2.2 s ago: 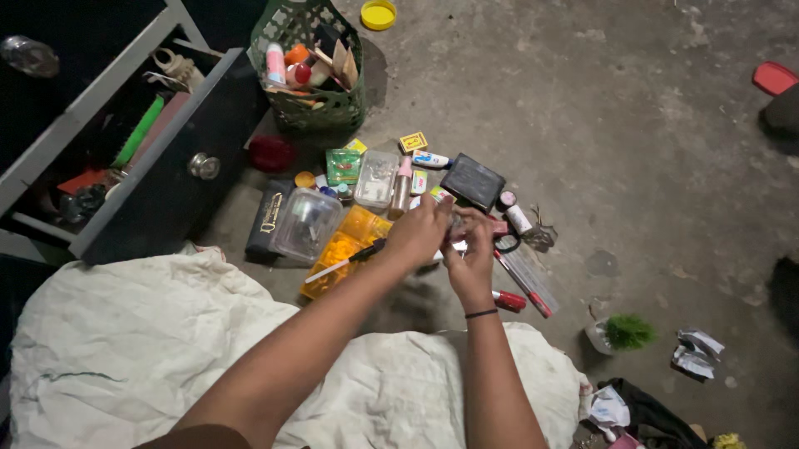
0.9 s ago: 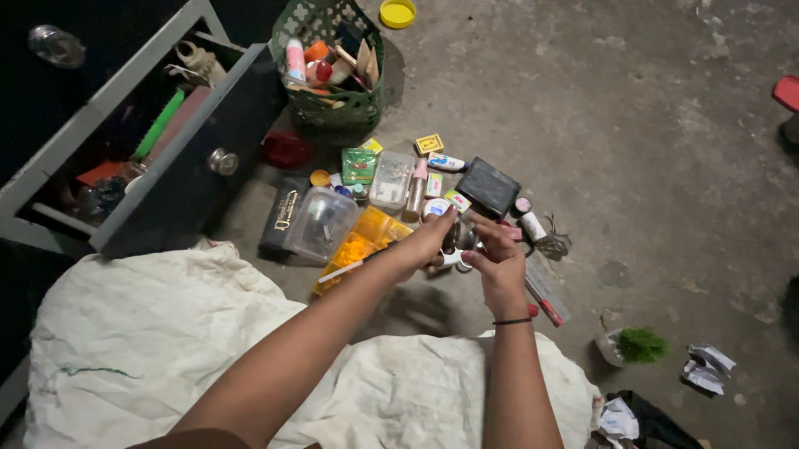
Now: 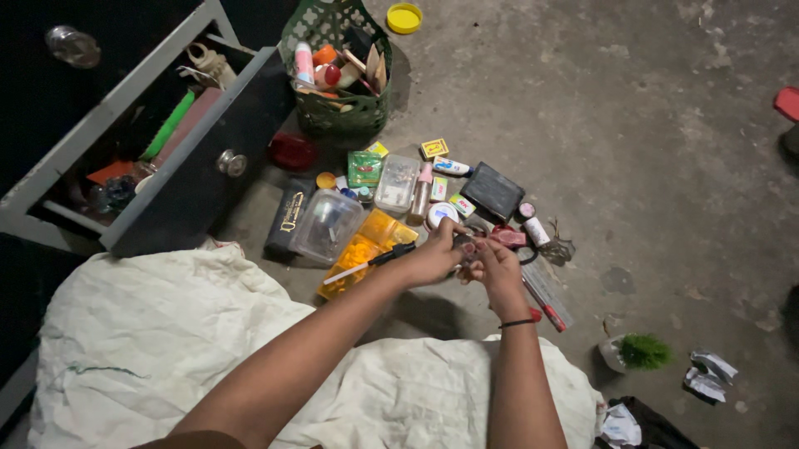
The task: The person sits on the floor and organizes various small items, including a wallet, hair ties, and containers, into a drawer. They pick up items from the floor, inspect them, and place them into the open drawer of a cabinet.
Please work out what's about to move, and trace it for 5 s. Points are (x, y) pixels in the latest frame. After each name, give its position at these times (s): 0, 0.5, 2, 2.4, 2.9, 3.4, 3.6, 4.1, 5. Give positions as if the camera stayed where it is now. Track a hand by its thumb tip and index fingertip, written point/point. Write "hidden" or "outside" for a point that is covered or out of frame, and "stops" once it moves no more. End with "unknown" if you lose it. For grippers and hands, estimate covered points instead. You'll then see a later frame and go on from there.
small clear jar: (472, 251) (469, 244) (192, 140) hidden hidden hidden hidden hidden hidden
black round jar lid: (462, 242) (464, 238) (192, 139) (161, 154) stops
left hand: (476, 245)/(459, 227) (463, 231)/(455, 240) (141, 193)/(126, 185) (131, 190)/(117, 182) (141, 190)/(123, 184) (402, 247)/(404, 234) (483, 238)/(492, 236) (542, 226)/(546, 221) (345, 245)/(362, 250)
right hand: (480, 242)/(468, 239) (471, 241)/(472, 230) (189, 153)/(205, 138) (180, 156)/(172, 143) (375, 260)/(373, 252) (525, 259)/(523, 250) (536, 252)/(535, 243) (549, 247)/(551, 241) (483, 259)/(488, 251)

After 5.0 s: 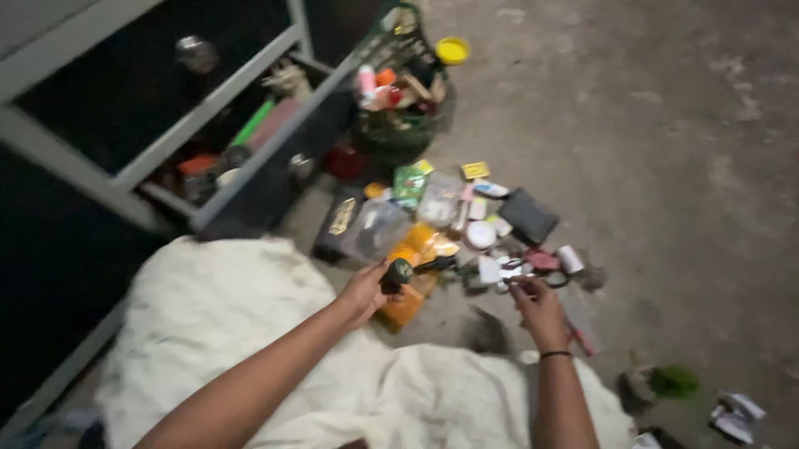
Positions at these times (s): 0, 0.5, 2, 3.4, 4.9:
small dark cream jar: (395, 278) (388, 322) (390, 324) (403, 327) (289, 175)
green round jar lid: (399, 271) (390, 317) (415, 333) (409, 327) (288, 171)
left hand: (384, 260)/(398, 267) (385, 293)/(399, 313) (397, 303)/(402, 339) (403, 321)/(413, 321) (203, 206)/(198, 188)
right hand: (512, 287)/(516, 280) (376, 333)/(394, 309) (422, 345)/(424, 318) (397, 338)/(406, 313) (291, 181)/(299, 165)

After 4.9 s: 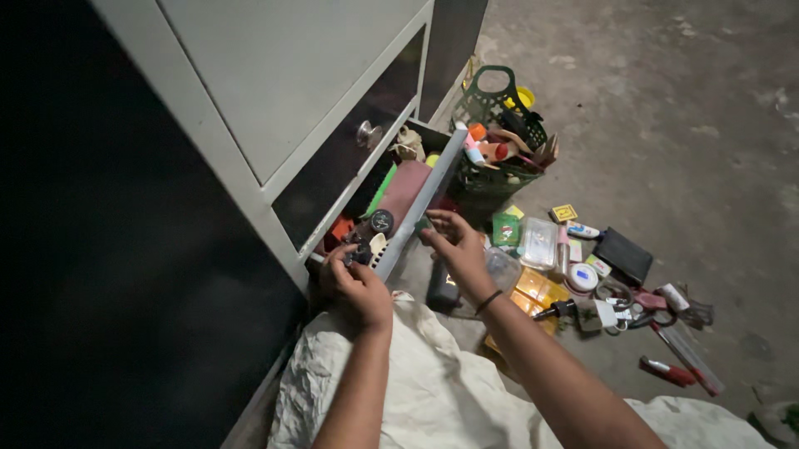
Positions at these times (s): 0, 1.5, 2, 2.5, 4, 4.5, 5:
red tube with silver cap: (668, 372) hidden hidden (607, 356) hidden (493, 131) (493, 131)
left hand: (355, 264)/(354, 248) (460, 313)/(469, 298) (544, 344)/(547, 325) (554, 358)/(550, 349) (452, 249)/(454, 245) (465, 260)/(470, 262) (502, 314)/(496, 305)
right hand: (429, 234)/(431, 218) (594, 351)/(583, 342) (622, 350)/(625, 346) (608, 348)/(609, 324) (550, 150)/(530, 149) (567, 290)/(553, 286) (582, 344)/(573, 334)

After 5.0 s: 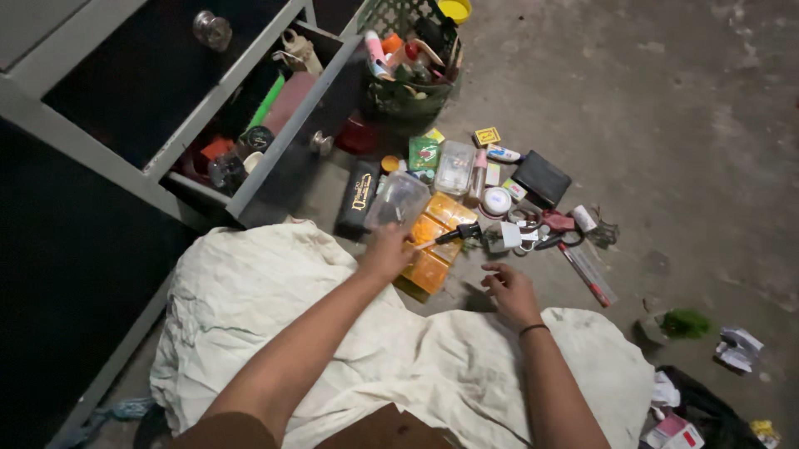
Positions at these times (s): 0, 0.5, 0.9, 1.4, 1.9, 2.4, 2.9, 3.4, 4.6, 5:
black pump with white tube: (444, 237) (440, 247) (469, 268) (475, 274) (473, 272) (441, 255) (297, 97) (259, 90) stops
left hand: (413, 250)/(409, 241) (426, 261)/(429, 262) (443, 287)/(450, 288) (448, 294)/(448, 290) (442, 284)/(448, 285) (251, 127)/(255, 113) (222, 125)/(221, 107) (221, 121)/(223, 104) (213, 124)/(204, 101) (385, 212)/(380, 198)
right hand: (491, 278)/(486, 268) (488, 270)/(483, 261) (508, 253)/(519, 228) (503, 260)/(504, 244) (504, 260)/(506, 242) (472, 240)/(471, 228) (327, 72)/(332, 60) (318, 152)/(347, 113) (313, 241)/(321, 204) (472, 283)/(468, 270)

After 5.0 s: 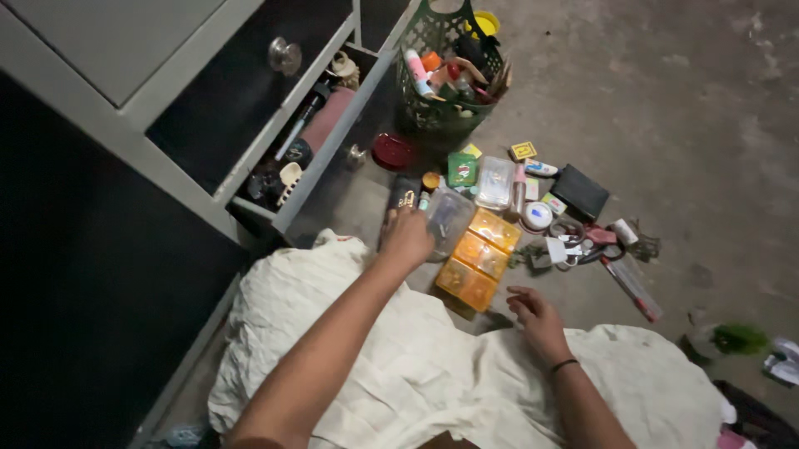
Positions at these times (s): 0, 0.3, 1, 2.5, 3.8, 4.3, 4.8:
silver bangles: (566, 232) (566, 232) (566, 232) (572, 245) (579, 235) (598, 246) (605, 246)
white card with dark jewelry: (551, 252) (551, 252) (551, 252) (557, 284) (549, 284) stops
left hand: (430, 235)/(423, 220) (445, 240)/(431, 214) (447, 244)/(441, 218) (570, 261)/(567, 249) (608, 243)/(595, 205) (622, 249)/(616, 219) (622, 256)/(624, 219)
right hand: (514, 303)/(508, 289) (509, 306)/(504, 294) (524, 300)/(520, 284) (584, 263)/(588, 246) (594, 261)/(596, 251) (627, 261)/(620, 268) (626, 270)/(620, 229)

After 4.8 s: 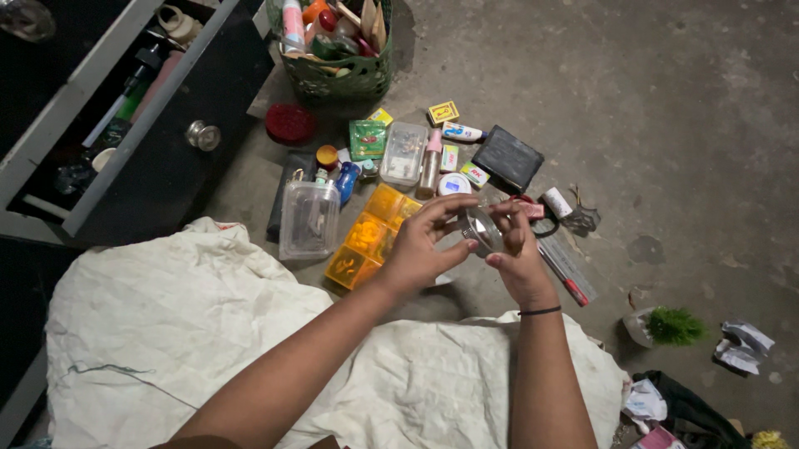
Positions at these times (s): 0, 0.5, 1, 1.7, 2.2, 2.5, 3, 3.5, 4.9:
silver bangles: (482, 231) (475, 233) (471, 233) (460, 230) (452, 233) (438, 245) (388, 42) (351, 46) (351, 46)
left hand: (473, 247)/(475, 204) (471, 259)/(465, 193) (455, 260)/(464, 198) (440, 230)/(438, 216) (434, 230)/(432, 236) (355, 180)/(355, 184) (283, 118)/(291, 120) (328, 144)/(336, 150) (479, 250)/(485, 241)
right hand: (488, 261)/(496, 210) (477, 270)/(489, 204) (469, 268)/(485, 202) (459, 263)/(465, 203) (454, 266)/(465, 213) (442, 257)/(442, 242) (376, 61)/(384, 53) (417, 203)/(423, 189) (507, 261)/(523, 245)

